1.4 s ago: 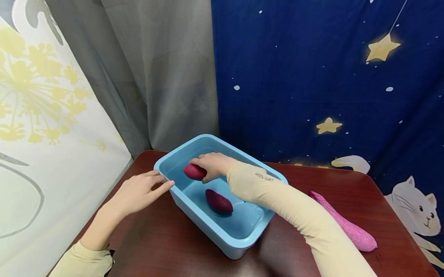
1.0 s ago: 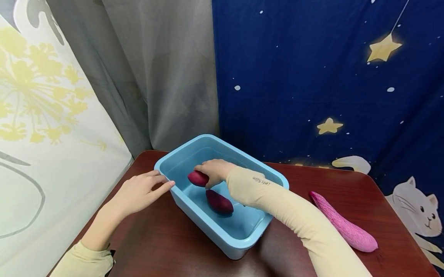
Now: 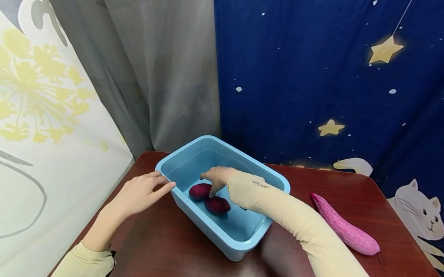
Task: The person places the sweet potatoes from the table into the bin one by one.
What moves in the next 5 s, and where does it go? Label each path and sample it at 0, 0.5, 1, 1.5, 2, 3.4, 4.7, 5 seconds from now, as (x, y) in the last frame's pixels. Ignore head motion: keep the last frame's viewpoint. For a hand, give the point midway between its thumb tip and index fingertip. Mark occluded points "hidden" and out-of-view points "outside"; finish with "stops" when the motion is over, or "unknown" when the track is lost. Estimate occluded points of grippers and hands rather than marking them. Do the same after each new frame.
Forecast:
small dark red sweet potato: (201, 191) (201, 203) stops
right hand: (200, 189) (200, 183) (202, 178) (206, 175) (218, 173) (266, 169) (319, 189) (326, 195)

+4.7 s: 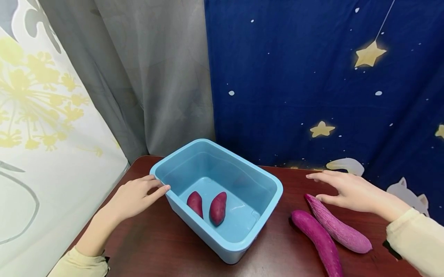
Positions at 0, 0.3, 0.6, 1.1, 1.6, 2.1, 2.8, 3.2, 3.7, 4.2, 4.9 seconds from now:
long magenta sweet potato: (321, 239) (321, 239) (321, 239) (321, 239) (321, 239) (321, 239) (322, 240) (322, 240) (322, 240) (325, 238) (334, 229)
right hand: (309, 188) (316, 194) (316, 206) (309, 221) (308, 229) (306, 228) (304, 229) (303, 228) (303, 227) (305, 225) (312, 213)

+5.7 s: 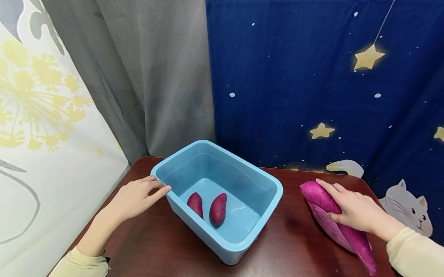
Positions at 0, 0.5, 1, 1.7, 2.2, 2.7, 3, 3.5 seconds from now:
long magenta sweet potato: (341, 218) (346, 205) (345, 188) (330, 164) (315, 154) (294, 146) (282, 145) (264, 143)
right hand: (318, 199) (321, 185) (321, 169) (308, 149) (292, 140) (272, 134) (260, 132) (240, 132)

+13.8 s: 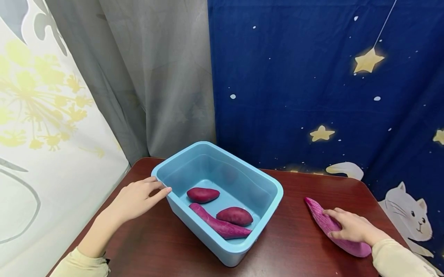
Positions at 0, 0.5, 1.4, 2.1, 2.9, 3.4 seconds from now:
long pale pink sweet potato: (336, 232) (336, 231) (336, 231) (336, 232) (340, 228) (348, 217)
right hand: (322, 226) (323, 229) (322, 228) (322, 227) (325, 223) (333, 213)

